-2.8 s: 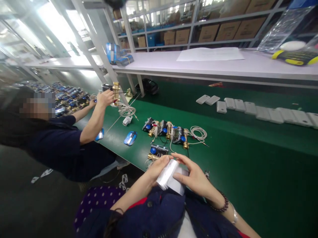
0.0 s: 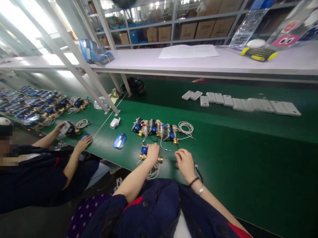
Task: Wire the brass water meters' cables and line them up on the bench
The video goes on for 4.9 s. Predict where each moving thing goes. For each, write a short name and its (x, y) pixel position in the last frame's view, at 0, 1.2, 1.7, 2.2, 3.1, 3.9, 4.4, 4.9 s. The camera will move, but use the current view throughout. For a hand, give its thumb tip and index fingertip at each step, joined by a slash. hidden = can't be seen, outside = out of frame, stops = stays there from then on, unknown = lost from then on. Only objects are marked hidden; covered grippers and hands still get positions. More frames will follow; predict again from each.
brass water meter with cable: (155, 128) (155, 128) (155, 128) (155, 128) (152, 134) (154, 131) stops
brass water meter with cable: (169, 133) (169, 133) (169, 133) (167, 127) (167, 129) (169, 136) stops
left hand: (157, 153)/(159, 149) (151, 161)/(150, 155) (147, 161)/(150, 155) (141, 126)/(139, 123) (134, 132)/(132, 126) (137, 127)/(135, 125) (137, 144)/(137, 139) (141, 155)/(142, 148)
right hand: (177, 155)/(175, 154) (157, 154)/(155, 146) (160, 150)/(163, 144) (161, 129)/(161, 127) (148, 137)/(148, 140) (167, 138)/(171, 135) (169, 148)/(169, 145) (181, 160)/(181, 156)

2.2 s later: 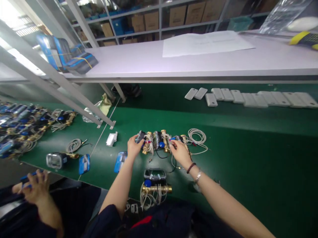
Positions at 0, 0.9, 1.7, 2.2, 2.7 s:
brass water meter with cable: (143, 140) (139, 147) (140, 147) (141, 144) (141, 144)
brass water meter with cable: (160, 141) (159, 151) (160, 145) stops
brass water meter with cable: (177, 141) (178, 143) (181, 152) (182, 148) (182, 148)
left hand: (145, 142)/(141, 137) (138, 152)/(134, 143) (139, 141)/(135, 137) (144, 168)/(142, 159) (150, 180)/(149, 169)
right hand: (170, 145)/(169, 141) (156, 156)/(157, 160) (179, 154)/(182, 149) (183, 167)/(182, 162) (201, 183)/(199, 175)

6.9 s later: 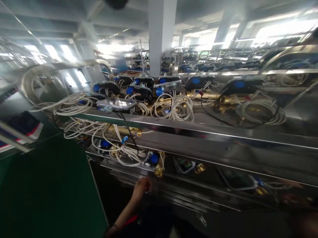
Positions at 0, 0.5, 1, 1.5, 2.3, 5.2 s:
brass water meter with cable: (154, 161) (150, 152) (154, 206) outside outside outside
left hand: (147, 173)/(148, 183) (155, 153)/(145, 148) (161, 219)/(148, 214) unknown

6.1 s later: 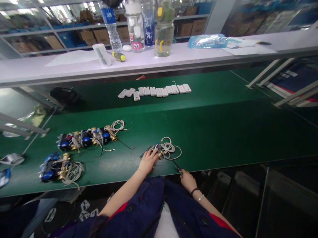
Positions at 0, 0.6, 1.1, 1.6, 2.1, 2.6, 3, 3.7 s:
brass water meter with cable: (154, 154) (143, 154) (143, 154) (143, 154) (143, 154) (143, 154) (143, 154) (147, 154)
dark-handled pliers: (179, 169) (176, 161) (166, 165) (160, 164) (164, 166) (162, 167) (180, 155) (175, 161)
left hand: (153, 161)/(159, 154) (168, 163)/(171, 166) (150, 157)/(155, 160) (152, 160)/(155, 169) (154, 164)/(154, 173) (154, 164)/(153, 173) (141, 151)/(144, 154) (144, 156)/(142, 149)
right hand: (182, 175)/(179, 173) (168, 166)/(169, 166) (163, 171)/(159, 159) (158, 171)/(153, 159) (161, 174)/(154, 164) (158, 173)/(154, 169) (175, 157)/(175, 155) (171, 163)/(170, 160)

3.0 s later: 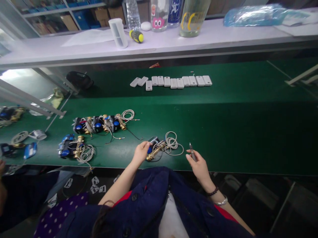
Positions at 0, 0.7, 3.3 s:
dark-handled pliers: (192, 153) (184, 158) (189, 143)
left hand: (149, 143)/(152, 146) (151, 148)/(150, 141) (146, 140)/(148, 141)
right hand: (186, 154)/(185, 152) (180, 159)/(179, 155) outside

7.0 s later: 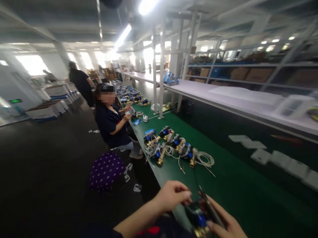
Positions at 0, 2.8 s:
left hand: (193, 196)/(191, 198) (160, 207)/(161, 203)

